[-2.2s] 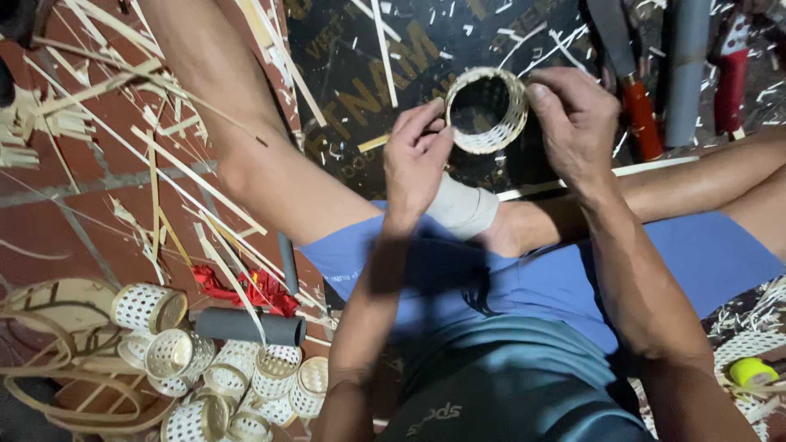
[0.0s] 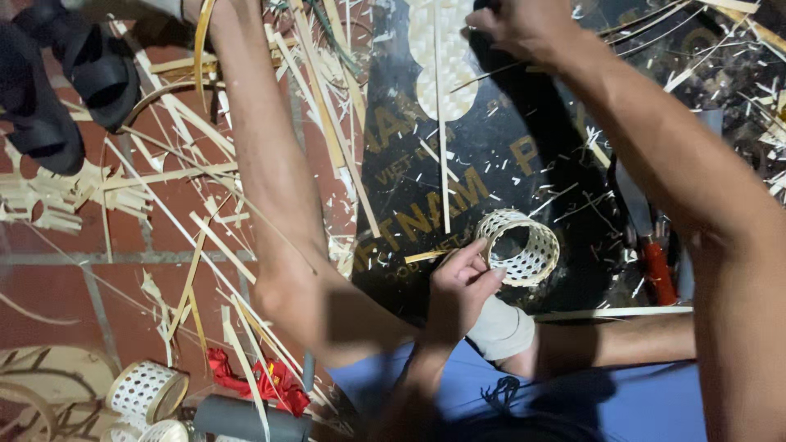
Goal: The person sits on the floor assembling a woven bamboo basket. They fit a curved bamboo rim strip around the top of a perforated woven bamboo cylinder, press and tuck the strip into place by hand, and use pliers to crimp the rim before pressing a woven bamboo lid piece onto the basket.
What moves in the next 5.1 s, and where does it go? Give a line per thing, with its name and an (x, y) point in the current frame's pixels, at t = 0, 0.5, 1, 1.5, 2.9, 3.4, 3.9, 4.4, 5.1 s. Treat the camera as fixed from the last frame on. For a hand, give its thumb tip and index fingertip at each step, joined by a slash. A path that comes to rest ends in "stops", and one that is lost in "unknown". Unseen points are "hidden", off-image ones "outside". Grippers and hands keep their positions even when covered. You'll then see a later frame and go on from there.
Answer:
perforated woven bamboo cylinder basket: (518, 248) (515, 233) (513, 231) (515, 239) (522, 257) (522, 258) (522, 265) (540, 264) (540, 264)
round woven bamboo disc: (446, 90) (497, 117) (553, 146) (508, 229) (499, 230) (500, 237) (500, 241) (517, 259) (519, 243)
left hand: (500, 273)/(489, 242) (503, 243)/(489, 215) (481, 227)/(474, 203) (468, 234)/(466, 204) (475, 241)/(464, 212) (475, 247)/(469, 221) (474, 244)/(465, 218) (498, 265)/(503, 254) (516, 260)/(521, 241)

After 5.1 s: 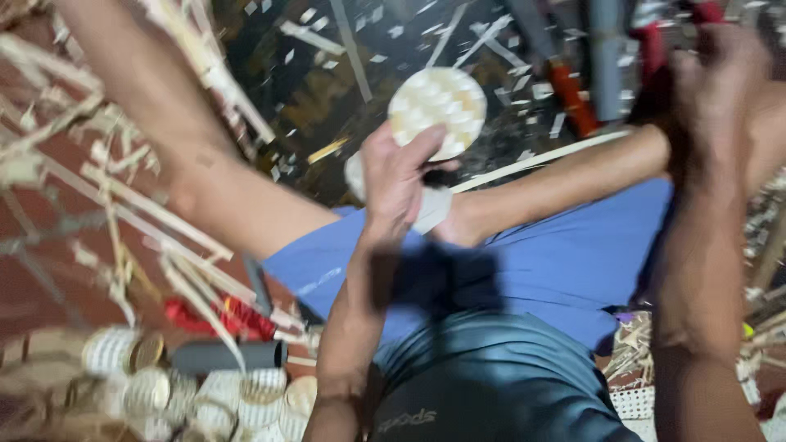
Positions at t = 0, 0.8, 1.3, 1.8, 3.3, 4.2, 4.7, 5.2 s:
perforated woven bamboo cylinder basket: (409, 100) (409, 100) (409, 100) (409, 100) (409, 100) (409, 100) (409, 100) (418, 119)
round woven bamboo disc: (437, 113) (422, 113) (456, 99) (474, 107) (431, 125) (415, 77) (438, 97) (435, 113)
large dark scissors: hidden hidden hidden (722, 180) (515, 142) (489, 60) (493, 95) (493, 95)
left hand: (436, 132)/(439, 110) (430, 126)/(427, 98) (459, 118)/(460, 94) (474, 131)/(477, 106) (431, 145)/(439, 124) (390, 108)/(403, 90) (393, 104)/(394, 79) (394, 142)/(397, 127)
right hand: (688, 51)/(692, 20) outside unknown

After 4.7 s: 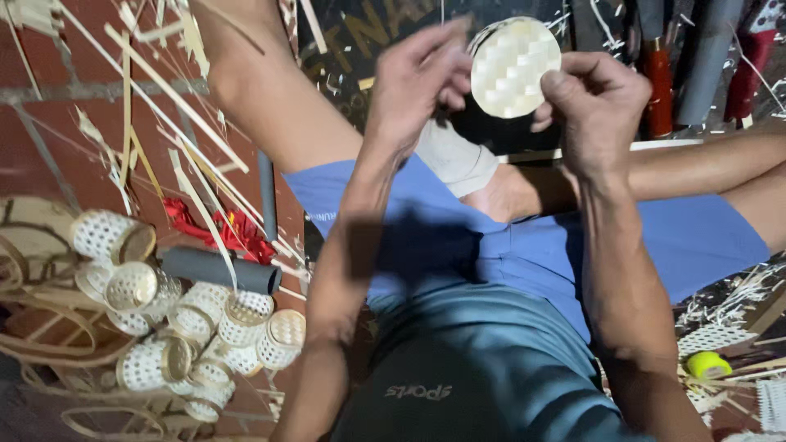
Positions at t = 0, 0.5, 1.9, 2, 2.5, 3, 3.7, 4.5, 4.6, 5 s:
perforated woven bamboo cylinder basket: (506, 54) (513, 84) (516, 73) (519, 76) (515, 79) (504, 77) (508, 76) (513, 72) (513, 74) (518, 77)
round woven bamboo disc: (516, 69) (506, 85) (509, 83) (511, 87) (507, 96) (492, 91) (498, 85) (498, 79) (498, 82) (503, 85)
left hand: (465, 63)/(472, 35) (452, 105)/(458, 90) (489, 111)/(469, 64) (485, 108)/(471, 59) (487, 120)/(471, 57) (464, 98)/(456, 56) (481, 128)/(458, 49) (480, 110)/(460, 48) (479, 112)/(461, 47) (473, 120)/(469, 44)
right hand: (548, 74)/(547, 67) (545, 95)/(545, 87) (538, 79)/(552, 55) (531, 92)/(553, 41) (509, 102)/(527, 58) (497, 107)/(515, 56) (497, 132)/(528, 43) (498, 112)/(525, 43) (508, 113)/(525, 47) (510, 114)/(524, 56)

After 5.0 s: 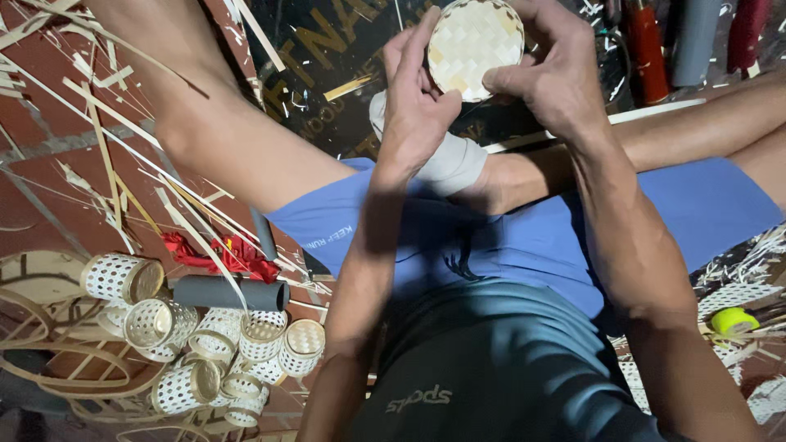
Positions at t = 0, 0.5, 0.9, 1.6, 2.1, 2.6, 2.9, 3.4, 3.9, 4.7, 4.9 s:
perforated woven bamboo cylinder basket: (476, 47) (479, 43) (483, 55) (488, 75) (482, 82) (475, 79) (483, 84) (488, 77) (488, 81) (495, 79) (500, 85)
round woven bamboo disc: (476, 50) (480, 47) (485, 61) (489, 81) (482, 87) (475, 86) (483, 89) (488, 81) (487, 84) (494, 84) (499, 92)
left hand: (452, 92)/(432, 11) (458, 87)/(433, 8) (474, 95)/(433, 67) (484, 58)/(475, 29) (476, 59)/(470, 32) (465, 58)/(456, 32) (481, 58)/(477, 39) (476, 52)/(473, 31) (476, 58)/(472, 36) (479, 65)/(470, 38) (482, 72)/(473, 47)
right hand: (488, 81)/(494, 13) (486, 83)/(498, 6) (506, 47)/(514, 18) (502, 44)/(494, 27) (492, 51)/(489, 31) (498, 53)/(490, 25) (499, 51)/(489, 32) (501, 41)/(491, 21) (503, 47)/(492, 22) (561, 55)/(549, 40) (541, 84)/(544, 70)

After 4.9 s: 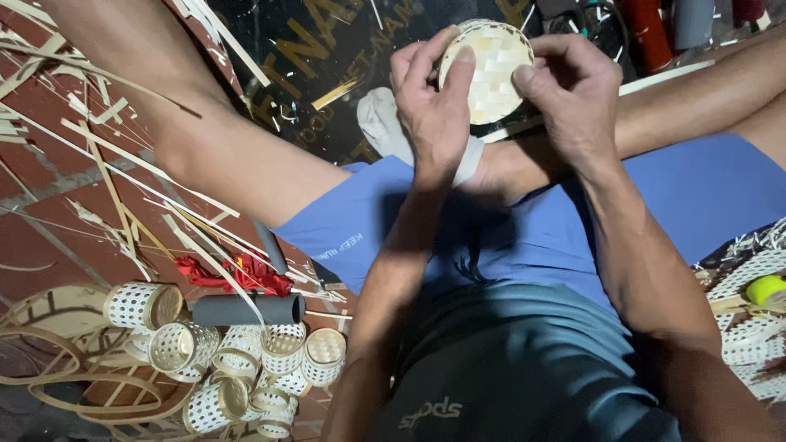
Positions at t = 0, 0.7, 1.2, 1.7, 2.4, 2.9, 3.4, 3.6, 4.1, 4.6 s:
perforated woven bamboo cylinder basket: (488, 69) (475, 77) (470, 79) (462, 44) (457, 31) (462, 18) (472, 29) (484, 30) (492, 34) (495, 49)
round woven bamboo disc: (488, 76) (482, 126) hidden hidden hidden hidden hidden hidden hidden hidden
left hand: (468, 57)/(455, 33) (455, 126)/(449, 99) (463, 136)/(462, 119) (452, 85)/(452, 76) (447, 76)/(447, 66) (454, 85)/(457, 70) (456, 93)/(456, 70) (462, 85)/(462, 72) (477, 85)/(481, 72) (473, 91)/(481, 74)
right hand: (530, 62)/(531, 47) (506, 120)/(528, 77) (504, 126)/(507, 106) (481, 88)/(504, 71) (489, 84)/(488, 62) (489, 81)/(493, 67) (496, 75)/(507, 60) (518, 74)/(529, 59) (517, 77)/(528, 68) (517, 83)/(528, 75)

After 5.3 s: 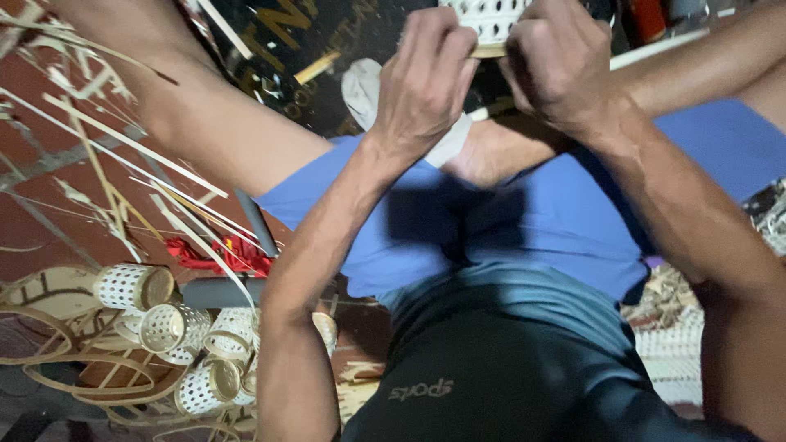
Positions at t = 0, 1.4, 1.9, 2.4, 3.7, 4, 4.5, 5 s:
perforated woven bamboo cylinder basket: (486, 18) outside outside outside outside stops
left hand: (462, 59)/(461, 37) (425, 32)/(415, 9) (437, 29)/(438, 4) (445, 23)/(449, 3) (437, 10)/outside (433, 13)/(436, 1) (418, 11)/outside (430, 13)/outside
right hand: (510, 52)/(527, 41) (487, 20)/outside (493, 4)/outside (492, 10)/(498, 10) (478, 1)/outside (480, 3)/outside (474, 10)/outside outside

